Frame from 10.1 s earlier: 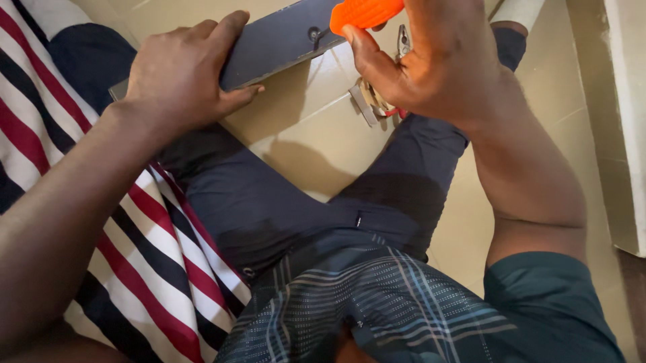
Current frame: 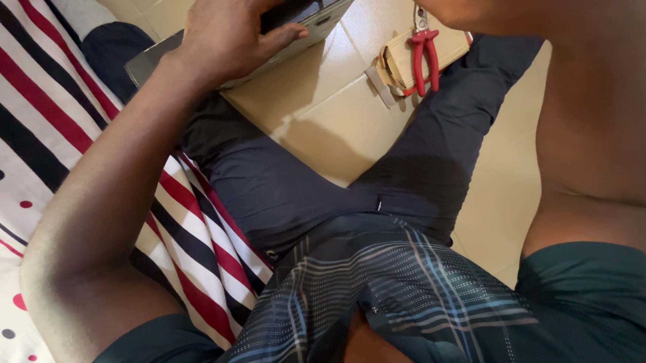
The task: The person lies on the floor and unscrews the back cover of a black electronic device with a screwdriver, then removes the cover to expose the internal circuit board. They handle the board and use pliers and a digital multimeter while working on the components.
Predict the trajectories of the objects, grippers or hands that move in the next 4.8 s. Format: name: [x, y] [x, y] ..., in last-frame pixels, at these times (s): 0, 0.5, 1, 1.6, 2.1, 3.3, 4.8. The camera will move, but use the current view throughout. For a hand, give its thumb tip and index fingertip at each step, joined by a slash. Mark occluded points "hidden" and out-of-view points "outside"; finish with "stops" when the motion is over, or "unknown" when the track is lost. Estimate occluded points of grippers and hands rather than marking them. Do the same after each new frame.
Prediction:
black electronic device: [278, 35] [278, 29] [265, 40] [265, 47] [268, 47] [266, 86] [249, 37]
orange-handled screwdriver: hidden hidden [462, 20] [403, 15] [440, 40] [328, 130] [312, 109]
left hand: [302, 32]/outside [302, 31]/outside [290, 33]/[263, 15] [296, 37]/[288, 11] [288, 20]/[284, 10] unknown

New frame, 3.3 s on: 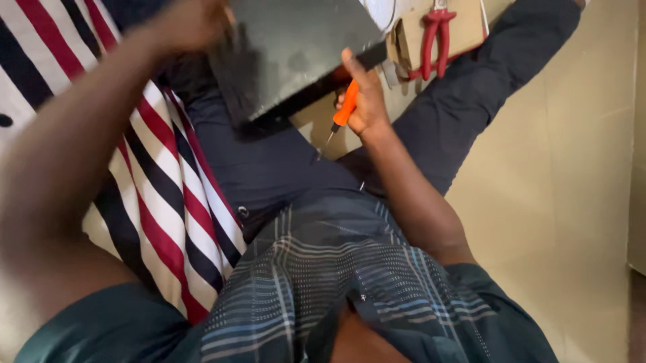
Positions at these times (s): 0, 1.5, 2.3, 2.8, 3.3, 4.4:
black electronic device: [293, 50] outside outside outside outside outside
orange-handled screwdriver: [344, 111] [332, 87] [340, 92] [347, 94] [359, 91] [379, 48]
right hand: [351, 53]/[352, 66] [338, 17]/[323, 27] [331, 24]/[324, 33] [336, 22]/[332, 46] [349, 24]/[362, 23] [360, 20]/[366, 16]

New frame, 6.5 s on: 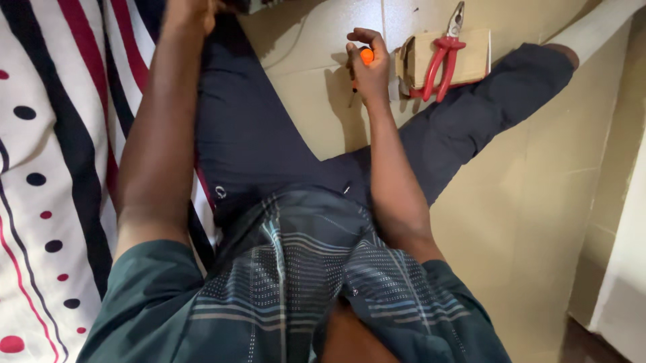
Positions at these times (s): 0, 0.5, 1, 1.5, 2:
black electronic device: hidden hidden [273, 3] outside outside
orange-handled screwdriver: [361, 67] [356, 71] [363, 71] [404, 15] [456, 27]
right hand: [349, 43]/[355, 30] [343, 46]/[350, 31] [358, 29]/[363, 17] outside outside

